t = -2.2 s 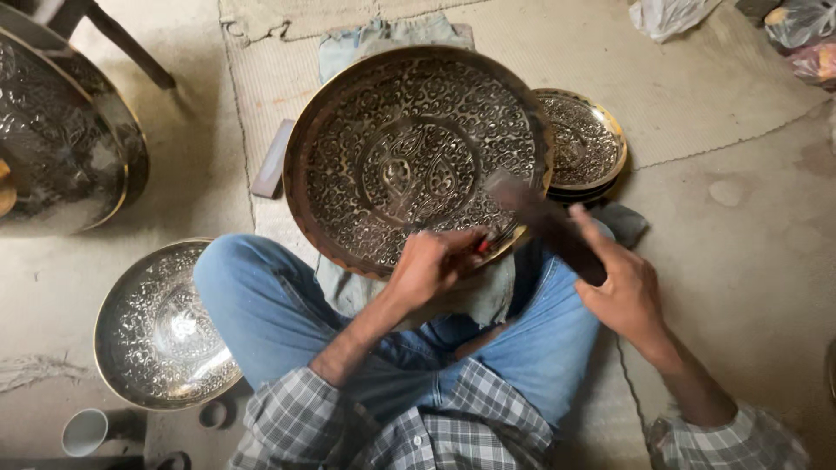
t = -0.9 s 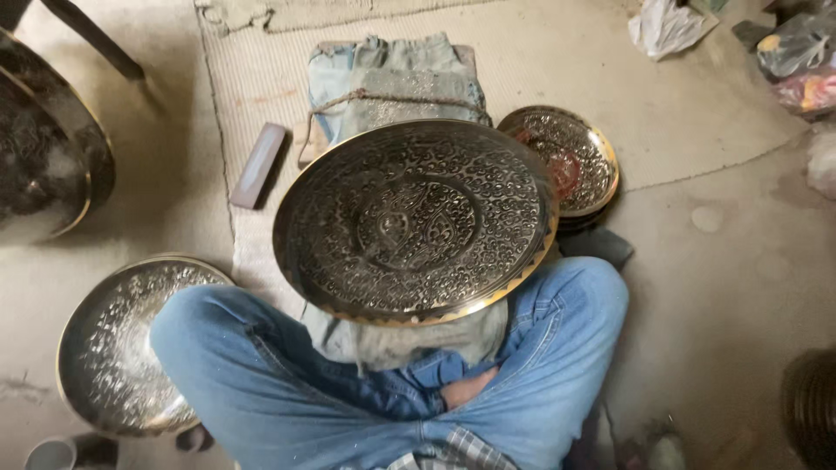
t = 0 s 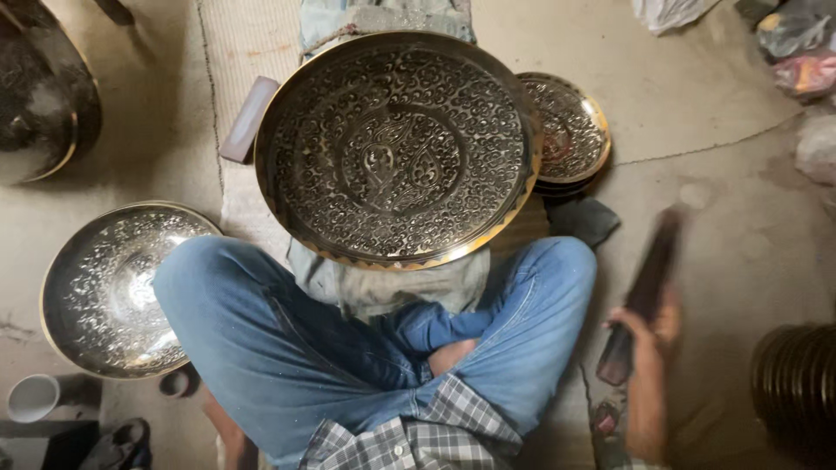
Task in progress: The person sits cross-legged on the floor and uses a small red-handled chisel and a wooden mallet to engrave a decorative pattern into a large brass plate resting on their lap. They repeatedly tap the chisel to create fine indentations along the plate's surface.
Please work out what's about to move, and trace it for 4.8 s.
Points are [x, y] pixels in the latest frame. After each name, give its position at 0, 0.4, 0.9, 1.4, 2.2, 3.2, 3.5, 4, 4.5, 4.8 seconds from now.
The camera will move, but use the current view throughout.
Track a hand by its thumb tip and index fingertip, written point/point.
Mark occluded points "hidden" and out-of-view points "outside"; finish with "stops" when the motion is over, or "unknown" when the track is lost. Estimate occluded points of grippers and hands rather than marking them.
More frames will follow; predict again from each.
dark wooden mallet: [644, 298] [661, 179] [561, 139] [534, 172] [591, 296] [608, 320] [598, 318] [535, 304] [512, 299] [511, 291]
small red-handled chisel: hidden [215, 287] [285, 211] [270, 174] [445, 231] [451, 253] [450, 257] [446, 261] [442, 256] [441, 251]
left hand: [235, 355]/[239, 343] [221, 289]/[221, 274] [293, 213]/[287, 212] [275, 181]/[267, 171] [437, 243]/[450, 229] [438, 241]/[474, 235] [431, 255]/[471, 243] [425, 260]/[466, 252] [418, 259]/[462, 245] [415, 255]/[461, 238]
right hand: [612, 304]/[642, 276] [575, 223]/[597, 203] [506, 203]/[535, 185] [482, 227]/[507, 214] [527, 307]/[544, 299] [545, 328]/[606, 312] [541, 324]/[592, 309] [525, 334]/[539, 299] [515, 336]/[543, 288] [513, 330]/[541, 274]

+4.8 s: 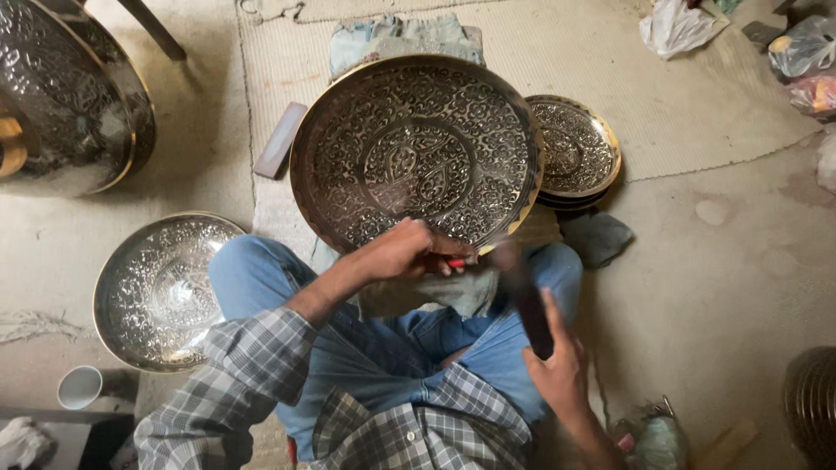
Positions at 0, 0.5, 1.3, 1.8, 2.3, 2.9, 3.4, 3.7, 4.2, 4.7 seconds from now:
dark wooden mallet: [526, 304] [550, 288] [546, 267] [544, 264] [573, 300] [545, 304] [568, 303] [533, 300] [550, 280] [554, 256]
small red-handled chisel: [456, 262] [450, 255] [451, 249] [449, 250] [477, 257] [472, 270] [471, 269] [471, 266] [468, 256] [463, 250]
left hand: [431, 267]/[476, 250] [423, 262]/[464, 235] [418, 260]/[458, 225] [419, 263]/[457, 230] [467, 265]/[490, 241] [452, 268]/[492, 256] [444, 268]/[489, 256] [445, 270]/[487, 251] [437, 267]/[479, 240] [437, 264]/[468, 231]
right hand: [528, 344]/[556, 287] [531, 335]/[562, 276] [528, 321]/[543, 258] [526, 321]/[545, 257] [545, 332]/[589, 296] [557, 334]/[579, 299] [549, 338]/[567, 292] [547, 339]/[572, 285] [547, 321]/[573, 258] [543, 308]/[551, 246]

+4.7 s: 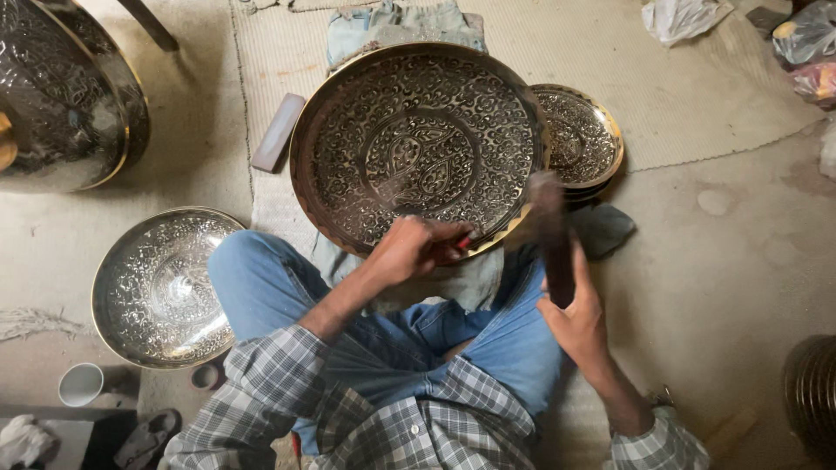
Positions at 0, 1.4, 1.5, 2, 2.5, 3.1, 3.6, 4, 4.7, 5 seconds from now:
dark wooden mallet: [555, 248] [631, 300] [622, 301] [583, 285] [543, 281] [544, 264] [539, 247] [540, 279] [468, 359] [468, 359]
small red-handled chisel: [464, 243] [488, 251] [489, 254] [485, 257] [481, 252] [474, 239] [470, 237] [438, 225] [369, 311] [367, 312]
left hand: [438, 257]/[469, 224] [472, 255]/[502, 235] [472, 257]/[502, 238] [464, 258]/[501, 242] [466, 258]/[496, 235] [466, 251]/[479, 220] [457, 249]/[473, 223] [428, 248]/[439, 213] [374, 322]/[368, 298] [375, 322]/[368, 298]
right hand: [544, 300]/[553, 238] [578, 325]/[645, 288] [581, 323]/[624, 288] [564, 324]/[585, 272] [559, 320]/[585, 262] [567, 294]/[573, 232] [562, 282]/[566, 218] [543, 329]/[550, 262] outside outside

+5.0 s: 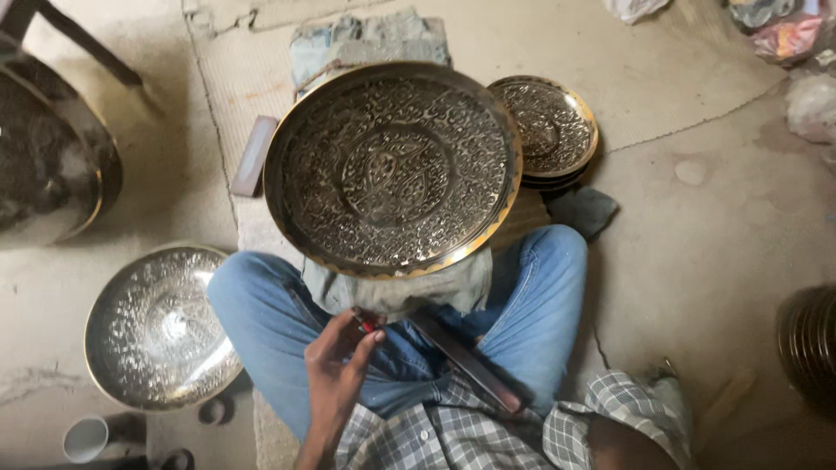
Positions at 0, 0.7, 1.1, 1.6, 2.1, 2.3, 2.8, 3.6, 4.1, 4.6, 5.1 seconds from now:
dark wooden mallet: [466, 358] [467, 357] [545, 324] [666, 284] [572, 278] [578, 274] [550, 278] [573, 255] [546, 259] [553, 224] [553, 213]
small red-handled chisel: [367, 325] [437, 252] [481, 236] [480, 251] [477, 256] [479, 255] [478, 254] [474, 250] [469, 243] [463, 238] [460, 238]
left hand: [376, 335]/[367, 311] [437, 261]/[437, 237] [483, 250]/[489, 222] [470, 256]/[492, 232] [466, 260]/[489, 240] [463, 261]/[490, 241] [463, 261]/[488, 239] [457, 255]/[488, 231] [465, 254]/[474, 225] [456, 247]/[466, 222] [453, 253]/[457, 224]
right hand: outside [437, 358]/[432, 314] [547, 353]/[547, 306] [603, 328]/[647, 292] [574, 312]/[586, 268] [574, 311]/[584, 263] [573, 312]/[578, 253] [571, 299]/[583, 239] [571, 285]/[570, 224] [566, 270]/[554, 202] [558, 268]/[556, 197]

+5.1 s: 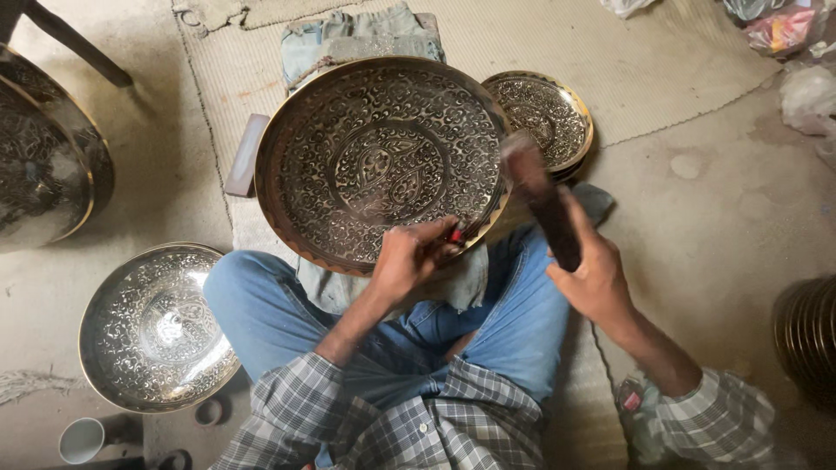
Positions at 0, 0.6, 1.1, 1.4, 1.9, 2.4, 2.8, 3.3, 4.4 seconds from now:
dark wooden mallet: [549, 209] [552, 123] [517, 176] [531, 202] [560, 277] [594, 302] [590, 305] [517, 295] [524, 291]
small red-handled chisel: [456, 235] [271, 248] [248, 181] [247, 182] [440, 256] [445, 271] [443, 272] [441, 276] [435, 268]
left hand: [449, 250]/[454, 221] [284, 258]/[263, 236] [248, 187]/[241, 173] [255, 186]/[260, 176] [419, 264]/[449, 241] [422, 271]/[459, 260] [418, 271]/[458, 262] [414, 276]/[454, 267] [413, 266]/[452, 256]
right hand: [555, 264]/[552, 193] [517, 177]/[557, 132] [494, 217]/[529, 177] [499, 236]/[530, 210] [516, 303]/[537, 297] [537, 326]/[592, 299] [536, 324]/[588, 306] [514, 323]/[530, 289] [508, 332]/[533, 282]

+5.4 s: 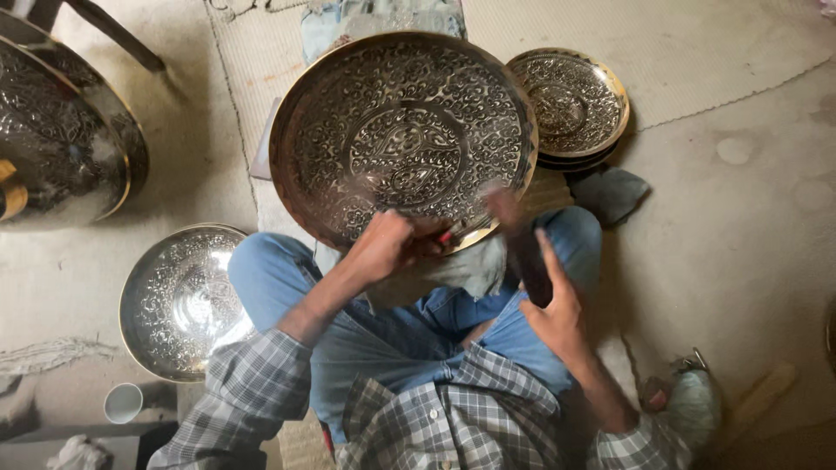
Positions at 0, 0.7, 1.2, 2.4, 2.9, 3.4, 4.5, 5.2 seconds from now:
dark wooden mallet: [522, 251] [584, 272] [645, 294] [546, 273] [532, 265] [570, 238] [571, 261] [651, 282]
small red-handled chisel: [445, 238] [461, 231] [475, 248] [470, 252] [465, 244] [458, 230] [457, 221] [485, 244]
left hand: [431, 243]/[452, 221] [441, 246]/[463, 219] [445, 250]/[489, 235] [440, 250]/[486, 239] [441, 251]/[477, 229] [445, 242]/[464, 215] [442, 235]/[453, 211] [461, 245]/[501, 226]
right hand: [528, 299]/[538, 237] [541, 290]/[566, 275] [577, 312]/[643, 289] [546, 315]/[567, 266] [552, 303]/[571, 246] [552, 290]/[584, 228] [554, 299]/[583, 251] [588, 309]/[631, 294]

